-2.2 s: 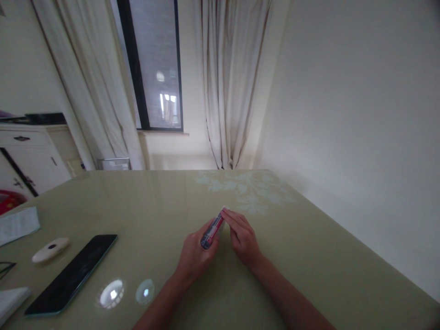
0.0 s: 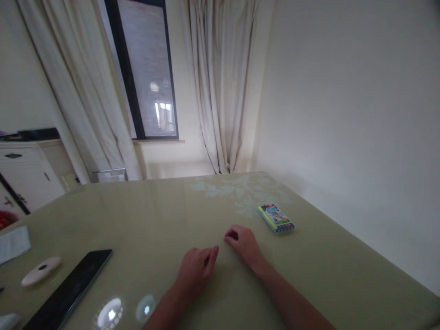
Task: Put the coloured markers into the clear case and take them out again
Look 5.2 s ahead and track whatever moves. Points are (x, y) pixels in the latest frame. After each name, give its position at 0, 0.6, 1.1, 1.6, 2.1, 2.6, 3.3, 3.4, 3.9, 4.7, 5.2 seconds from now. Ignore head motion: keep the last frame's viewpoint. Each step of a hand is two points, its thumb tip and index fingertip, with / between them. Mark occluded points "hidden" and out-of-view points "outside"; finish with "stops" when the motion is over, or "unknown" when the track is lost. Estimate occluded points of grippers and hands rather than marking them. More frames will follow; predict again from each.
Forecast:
clear plastic marker case: (276, 219) (276, 219) (274, 219) (239, 228) (206, 235) (213, 234) (216, 232) (216, 232) (215, 238) (248, 247) (248, 248)
left hand: (216, 248)/(211, 269) (204, 244)/(212, 244) (199, 255)/(208, 236) (223, 257)/(214, 233) (210, 249)/(205, 230) (212, 244)/(215, 228) (209, 241)/(212, 229) (209, 241)/(213, 230) (209, 233)/(209, 226) (229, 277)/(235, 265) (225, 274)/(230, 244)
right hand: (227, 237)/(225, 239) (239, 219)/(236, 228) (278, 210)/(290, 209) (240, 223)/(246, 220) (219, 239)/(215, 231) (222, 230)/(230, 210) (226, 228)/(226, 220) (227, 229)/(226, 221) (227, 223)/(230, 210) (226, 234)/(217, 236) (224, 227)/(221, 228)

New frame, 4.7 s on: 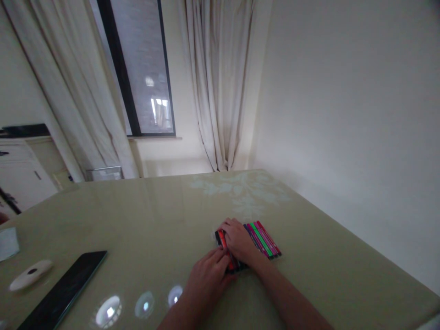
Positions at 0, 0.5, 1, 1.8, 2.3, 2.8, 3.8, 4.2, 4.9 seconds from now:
black marker: (219, 242) (224, 250) (230, 241) (180, 232) (165, 247) stops
orange marker: (224, 244) (228, 251) (233, 241) (186, 234) (158, 240) stops
brown marker: hidden (233, 253) (233, 253) (233, 253) (232, 249) (224, 241) (190, 242) (165, 243) (165, 243)
dark green marker: hidden (237, 254) (237, 254) (237, 254) (236, 249) (227, 243) (182, 235) (169, 246) (169, 246)
dark blue marker: hidden (241, 255) (241, 255) (241, 255) (241, 255) (241, 255) (241, 255) (241, 255) (229, 243)
yellow marker: hidden hidden (246, 255) (246, 255) (246, 255) (246, 255) (246, 255) (246, 255) (232, 248)
left hand: (228, 276)/(234, 264) (223, 272)/(228, 243) (229, 264)/(221, 233) (182, 240)/(184, 236) (229, 272)/(227, 252) (230, 260)/(223, 236) (182, 237)/(182, 233) (218, 252)/(216, 238) (230, 259)/(227, 235)
right hand: (224, 233)/(216, 235) (223, 225)/(220, 227) (232, 212)/(234, 223) (224, 225)/(225, 232) (225, 220)/(226, 224) (228, 215)/(231, 228) (229, 226)/(230, 229) (229, 226)/(230, 229) (234, 216)/(237, 228)

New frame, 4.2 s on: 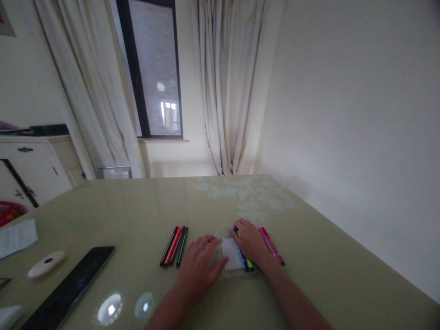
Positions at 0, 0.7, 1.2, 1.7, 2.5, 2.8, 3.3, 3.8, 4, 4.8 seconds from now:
dark blue marker: (244, 258) (233, 246) (192, 231) (186, 232) (171, 242) stops
yellow marker: (249, 261) (235, 251) (195, 232) (189, 234) (176, 242) stops
light blue marker: hidden hidden (252, 250) (252, 250) (252, 250) (253, 253) (249, 242) (202, 228) (188, 233) (175, 247)
purple marker: hidden hidden (256, 251) (256, 251) (256, 251) (259, 257) (253, 246) (204, 230) (191, 235) (178, 249)
bright green marker: (267, 246) (267, 246) (267, 246) (267, 246) (267, 246) (267, 246) (267, 246) (267, 246) (267, 246) (270, 255)
left hand: (221, 255)/(219, 241) (233, 263)/(230, 239) (183, 242)/(190, 230) (183, 241)/(181, 227) (235, 279)/(234, 252) (230, 275)/(231, 254) (232, 271)/(229, 239) (187, 245)/(198, 228) (178, 243)/(183, 233) (223, 270)/(224, 252)
right hand: (233, 229)/(234, 233) (238, 220)/(241, 233) (254, 215)/(251, 225) (244, 225)/(245, 231) (239, 225)/(242, 231) (239, 222)/(243, 227) (255, 211)/(259, 228) (247, 215)/(244, 223) (251, 219)/(253, 230) (247, 217)/(254, 225)

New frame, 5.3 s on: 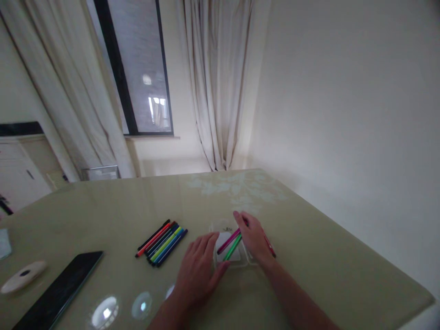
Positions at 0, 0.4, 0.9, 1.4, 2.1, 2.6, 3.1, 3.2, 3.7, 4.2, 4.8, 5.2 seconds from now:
black marker: (154, 235) (154, 235) (154, 235) (154, 235) (154, 235) (154, 235) (154, 235) (154, 235) (154, 235) (147, 231) (158, 222) (162, 220)
orange marker: (154, 239) (154, 239) (154, 239) (154, 239) (154, 239) (154, 239) (154, 239) (154, 239) (154, 239) (149, 235) (161, 225) (164, 222)
yellow marker: (167, 244) (167, 244) (167, 244) (167, 244) (167, 244) (167, 244) (167, 244) (167, 244) (167, 244) (169, 232) (171, 227) (167, 230)
light blue marker: (169, 247) (169, 247) (169, 247) (169, 247) (169, 247) (169, 247) (169, 247) (169, 247) hidden hidden hidden (169, 234)
purple marker: (173, 248) (173, 248) (173, 248) (173, 248) (173, 248) (173, 248) hidden hidden hidden hidden hidden (170, 237)
magenta marker: (229, 241) (199, 230) (188, 240) (176, 250) (176, 250) (176, 250) hidden hidden hidden hidden hidden (168, 245)
bright green marker: (233, 247) (201, 234) (191, 242) (179, 252) (179, 252) (179, 252) hidden hidden hidden (178, 236) (169, 247) (167, 249)
pink marker: (266, 252) (266, 252) (266, 252) (267, 252) (267, 239) (221, 243) (194, 238) (195, 236) (192, 239) (181, 238) (169, 251) (167, 253)
red marker: (271, 247) (271, 250) (271, 252) (272, 254) (271, 242) (223, 246) (197, 238) (198, 238) (194, 242) (183, 240) (171, 254) (170, 256)
left hand: (226, 261)/(220, 236) (192, 243)/(198, 232) (193, 241)/(192, 235) (224, 271)/(223, 251) (226, 275)/(226, 251) (216, 252)/(222, 235) (191, 247)/(191, 239) (191, 245)/(191, 237) (194, 241)/(191, 226) (183, 239)/(172, 222) (165, 226)/(148, 224) (153, 220)/(146, 218)
right hand: (235, 212)/(240, 226) (245, 207)/(245, 219) (250, 213)/(252, 223) (248, 212)/(254, 223) (263, 199)/(269, 215) (221, 221)/(223, 236) (219, 229)/(220, 233) (219, 230)/(219, 233) (218, 232)/(218, 234) stops

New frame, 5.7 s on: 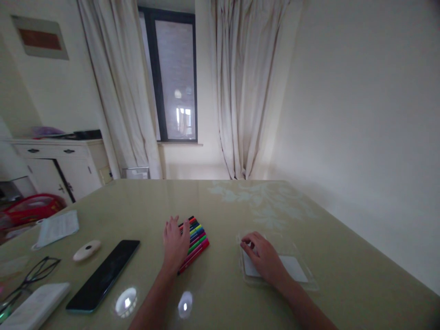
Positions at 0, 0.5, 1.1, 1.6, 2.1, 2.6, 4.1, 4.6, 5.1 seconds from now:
clear plastic marker case: (274, 261) (273, 257) (275, 259) (298, 259) (302, 260) stops
black marker: (188, 220) (180, 225) stops
orange marker: (191, 222) (181, 228) stops
light blue marker: (197, 234) (193, 236) (189, 239) stops
purple marker: (197, 237) (194, 239) (189, 243) stops
magenta marker: (197, 240) (198, 243) (200, 249) stops
pink marker: (195, 252) (207, 240) (195, 261) (197, 260) (197, 260) (197, 260) (220, 245) (227, 262) (231, 265)
red marker: (195, 256) (211, 243) (224, 243) (225, 245) (240, 248) (229, 260) (237, 268) stops
red marker cap: hidden hidden (224, 241) (227, 244) (239, 247) (246, 237) (244, 233) stops
pink marker cap: hidden hidden hidden hidden (214, 244) hidden (252, 222) (243, 237) (242, 235)
left hand: (185, 221)/(180, 218) (205, 250)/(204, 250) (220, 243)/(220, 248) (221, 248)/(223, 252) (233, 252)/(232, 256) (225, 257)/(229, 258) (217, 242)/(215, 246) (222, 270)/(222, 264) (198, 241)/(197, 241)
right hand: (241, 242)/(241, 245) (259, 235)/(260, 240) (251, 233)/(250, 240) (255, 244)/(260, 251) (235, 246)/(235, 251) (246, 241)/(248, 238) (252, 222)/(251, 219) (243, 238)/(241, 239) (243, 236)/(240, 234)

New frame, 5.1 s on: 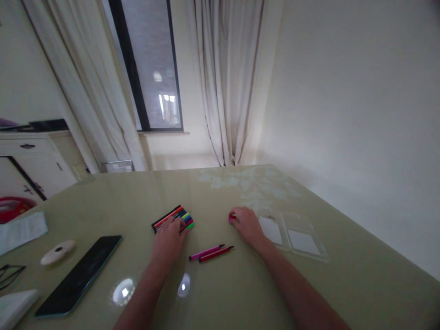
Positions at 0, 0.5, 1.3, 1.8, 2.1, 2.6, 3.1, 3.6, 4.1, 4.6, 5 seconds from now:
purple marker: (176, 232) (176, 232) (176, 232) (176, 232) (176, 232) (176, 232) (176, 232) (176, 232) (176, 232) (189, 220) (193, 225)
magenta marker: (175, 238) (175, 238) (175, 238) (175, 238) (175, 238) (175, 238) (175, 238) (192, 229) (196, 223) (198, 243) (198, 243)
bright green marker: (190, 226) (205, 233) (213, 228) (211, 226) (207, 229) (212, 245) (205, 244) stops
green marker cap: (192, 225) (211, 231) (221, 226) (226, 222) (235, 206) (233, 213) (230, 215) (232, 222) stops
magenta marker cap: hidden hidden hidden hidden hidden (197, 223) (197, 223) (200, 223) (252, 201) (236, 224) (233, 225)
left hand: (187, 228)/(186, 229) (201, 232)/(202, 235) (212, 227)/(212, 232) (209, 225)/(208, 229) (208, 228)/(207, 230) (220, 259)/(216, 245) (213, 250)/(210, 242) (192, 228)/(191, 231) (200, 224)/(199, 228) (188, 222)/(188, 226) (190, 226)/(189, 229)
right hand: (232, 219)/(229, 218) (214, 230)/(209, 224) (218, 227)/(215, 227) (225, 220)/(222, 221) (236, 207)/(231, 205) (231, 218)/(231, 210) (229, 217)/(228, 213) (233, 223)/(232, 221) (248, 201)/(245, 199) (236, 227)/(234, 227) (230, 224)/(230, 219)

